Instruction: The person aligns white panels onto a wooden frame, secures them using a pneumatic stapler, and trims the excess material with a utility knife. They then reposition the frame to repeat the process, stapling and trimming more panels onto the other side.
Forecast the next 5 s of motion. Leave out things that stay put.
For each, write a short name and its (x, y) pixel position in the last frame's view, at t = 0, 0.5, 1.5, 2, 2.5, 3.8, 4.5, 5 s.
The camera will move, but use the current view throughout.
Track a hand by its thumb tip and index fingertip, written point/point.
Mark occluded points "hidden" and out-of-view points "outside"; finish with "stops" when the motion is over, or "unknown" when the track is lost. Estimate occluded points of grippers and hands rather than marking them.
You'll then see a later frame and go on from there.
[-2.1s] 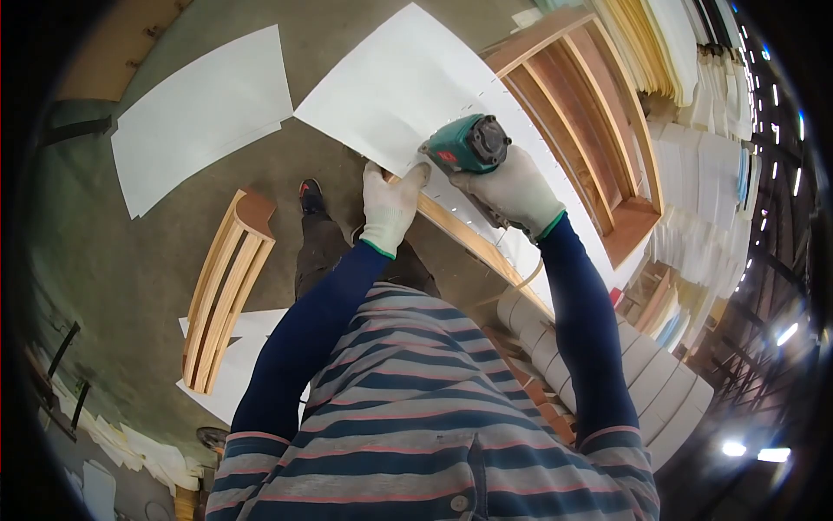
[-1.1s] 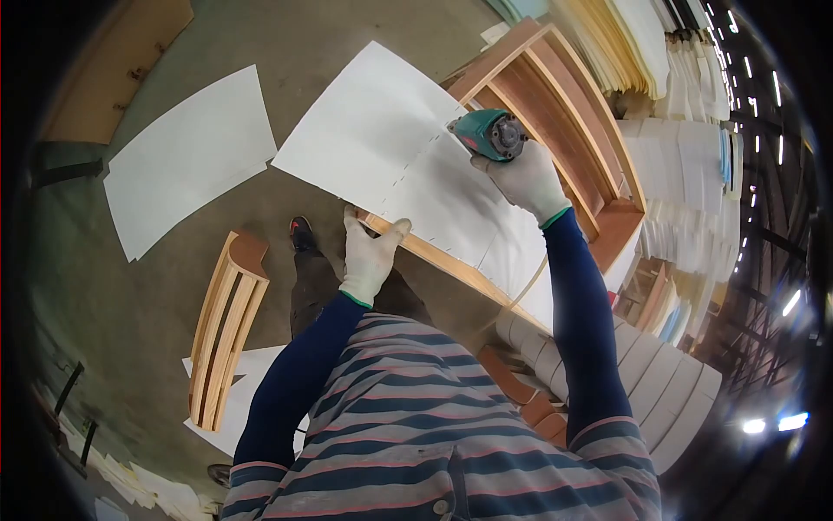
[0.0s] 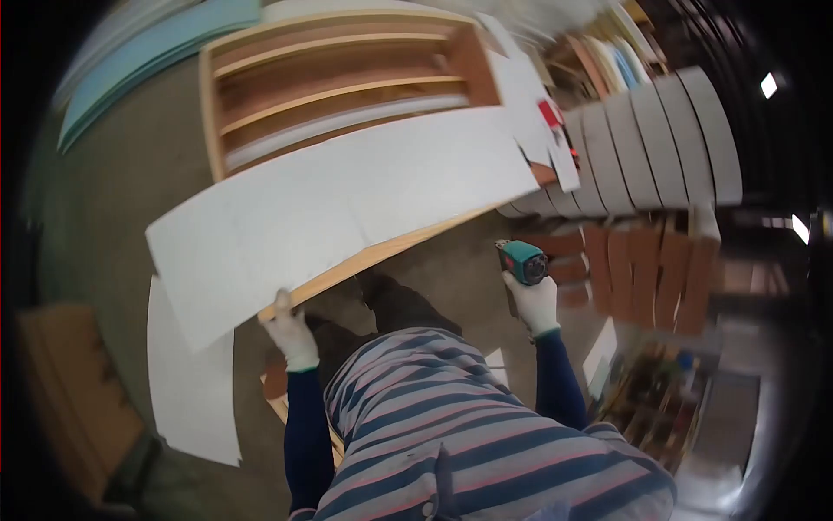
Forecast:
green pneumatic stapler: (522, 262) (554, 183) (543, 152) stops
yellow and black utility knife: hidden (527, 155) hidden hidden (608, 141) (500, 128) hidden hidden
wooden frame covered with white panels: (358, 163) (371, 146) (369, 148) (350, 142) (448, 116) outside outside outside
white panel offcut: (202, 274) (191, 267) (179, 286) (169, 290) (150, 336) (92, 141) (150, 72) (215, 52)
left hand: (283, 293)/(271, 291) (269, 296)/(263, 283) (253, 327)/(255, 308) (226, 326)/(229, 302) (328, 420)/(283, 359) unknown
right hand: (504, 276)/(515, 274) (548, 193)/(554, 184) (520, 155)/(519, 149) (522, 183)/(517, 182) (605, 127)/(594, 128) (502, 108)/(482, 106) unknown

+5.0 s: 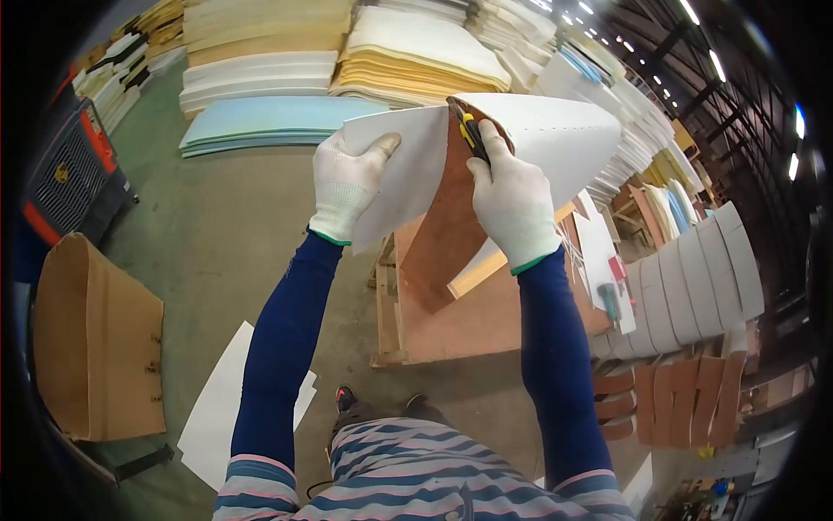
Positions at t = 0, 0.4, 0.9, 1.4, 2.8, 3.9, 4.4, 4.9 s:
yellow and black utility knife: (471, 134) (467, 131) (464, 147) (458, 181) (542, 358) (633, 298) (621, 287) (611, 278)
wooden frame covered with white panels: (521, 163) (521, 163) (521, 163) (521, 163) (521, 163) (508, 168) (517, 171) (529, 179)
white panel offcut: (397, 169) (399, 165) (400, 165) (399, 168) (429, 319) (602, 279) stops
left hand: (393, 138)/(386, 129) (394, 138)/(387, 129) (394, 137)/(386, 128) (399, 138)/(389, 133) (351, 329)/(355, 310) (434, 110)/(417, 90) (453, 105)/(444, 102) (490, 137)/(446, 120)
right hand: (477, 161)/(487, 128) (470, 160)/(480, 128) (466, 181)/(476, 143) (458, 217)/(471, 177) (519, 371)/(524, 356) (624, 305)/(628, 305) (617, 259)/(622, 260) (606, 248)/(611, 244)

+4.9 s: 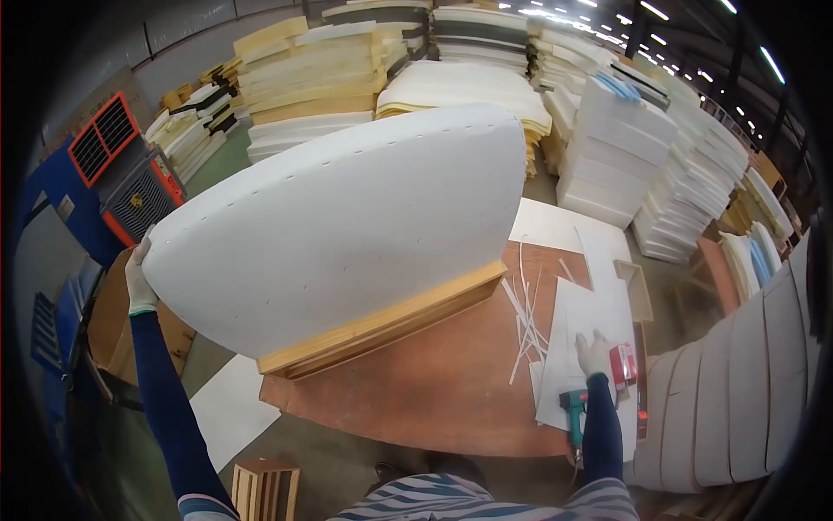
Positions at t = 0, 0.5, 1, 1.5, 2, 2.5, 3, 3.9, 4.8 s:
wooden frame covered with white panels: (345, 241) (319, 278) (318, 287) (321, 286) (400, 309) (414, 452) outside hidden hidden
left hand: (144, 238)/(156, 226) (121, 317)/(127, 284) (121, 366)/(115, 322) (123, 365)/(133, 337) (289, 198)/(255, 197) (298, 246)/(297, 207) (356, 497)/(408, 449) unknown
right hand: (579, 337)/(597, 330) (552, 183)/(559, 146) (520, 126)/(508, 105) (595, 157)/(555, 154) (648, 255)/(612, 236) unknown

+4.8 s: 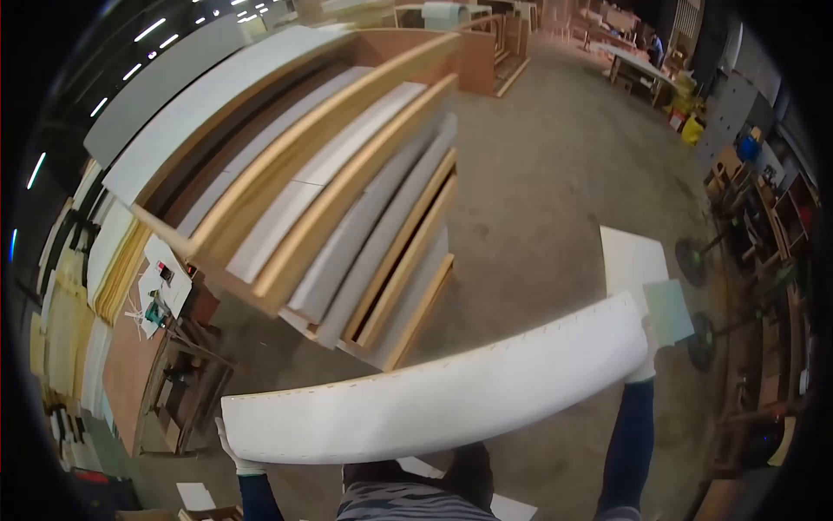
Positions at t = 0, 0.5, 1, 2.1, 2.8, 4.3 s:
wooden frame covered with white panels: (442, 397) (528, 331) (518, 285) (451, 285) (428, 277) (419, 347)
left hand: (215, 418)/(236, 399) (272, 422)/(293, 400) (329, 436)/(337, 418) (393, 402)/(389, 395) (366, 394)/(367, 386) (548, 506)/(550, 500)
right hand: (649, 313)/(619, 302) (651, 250)/(627, 252) (603, 212)/(589, 220) (494, 203)/(482, 212) (466, 197)/(459, 206) (413, 375)/(409, 374)

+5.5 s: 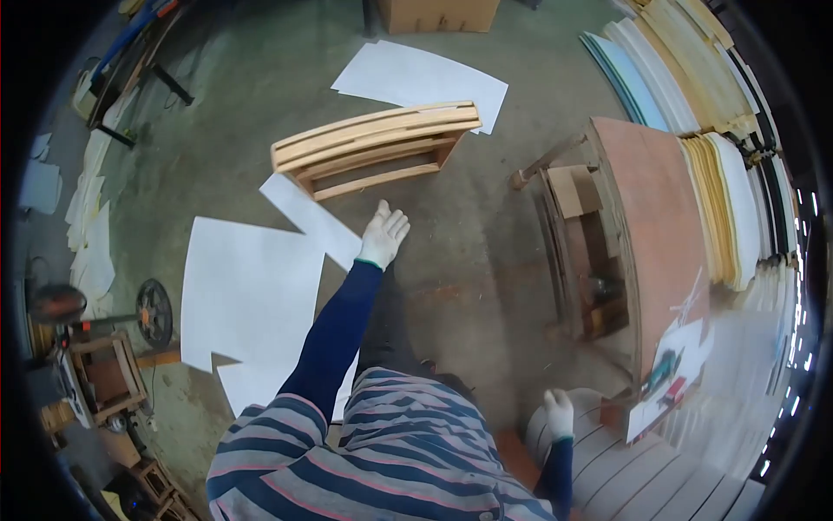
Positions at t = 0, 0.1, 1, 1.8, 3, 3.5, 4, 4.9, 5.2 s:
bare curved wooden frame: (375, 147) (375, 147) (439, 79) (717, 149) (630, 212) (674, 204) stops
large white panel sheet: (419, 81) (419, 81) (419, 81) (419, 81) (419, 81) (419, 81) (419, 81) (438, 97) (454, 49)
left hand: (378, 204)/(389, 210) (375, 164)/(383, 170) (445, 11)/(437, 14) unknown
right hand: (548, 392)/(549, 390) (539, 387)/(540, 390) (513, 137)/(528, 150) (773, 252)/(772, 259) (655, 320)/(628, 313) (568, 192)/(567, 199) (502, 110)/(504, 114) (492, 96)/(495, 101) (499, 32)/(501, 33)

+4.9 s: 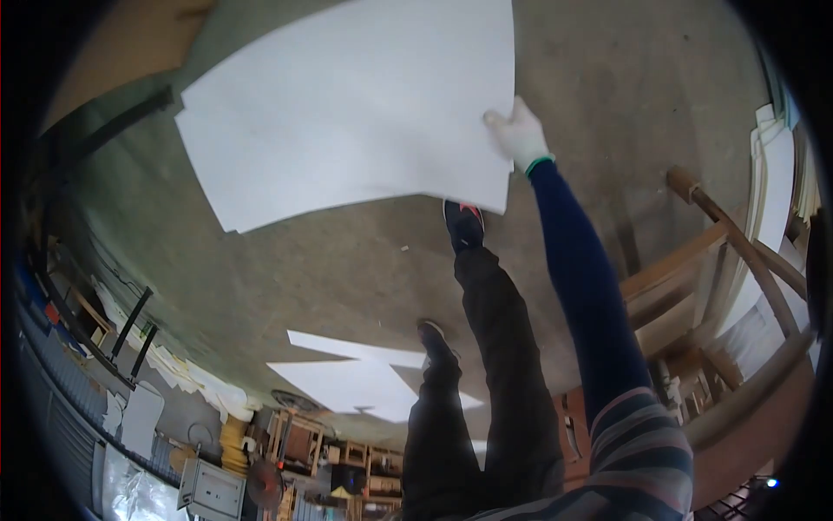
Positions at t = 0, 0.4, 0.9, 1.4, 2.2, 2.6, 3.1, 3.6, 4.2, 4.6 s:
large white panel sheet: (358, 111) (246, 187) (687, 484) (657, 470) (657, 482) (656, 485) (653, 497) (653, 489) (657, 489) (662, 484)
left hand: (389, 497)/(388, 494) (318, 457)/(332, 424) outside/(416, 499) outside outside outside outside outside/(591, 518) (596, 495)/(599, 484) (593, 496)/(597, 483)
right hand: (488, 115)/(499, 103) (386, 505)/(390, 462) outside (628, 512)/(637, 505) (693, 520)/(706, 517) (729, 493)/(751, 477) (732, 491)/(753, 476) (731, 490)/(754, 472) (730, 485)/(755, 472) outside/(722, 514)

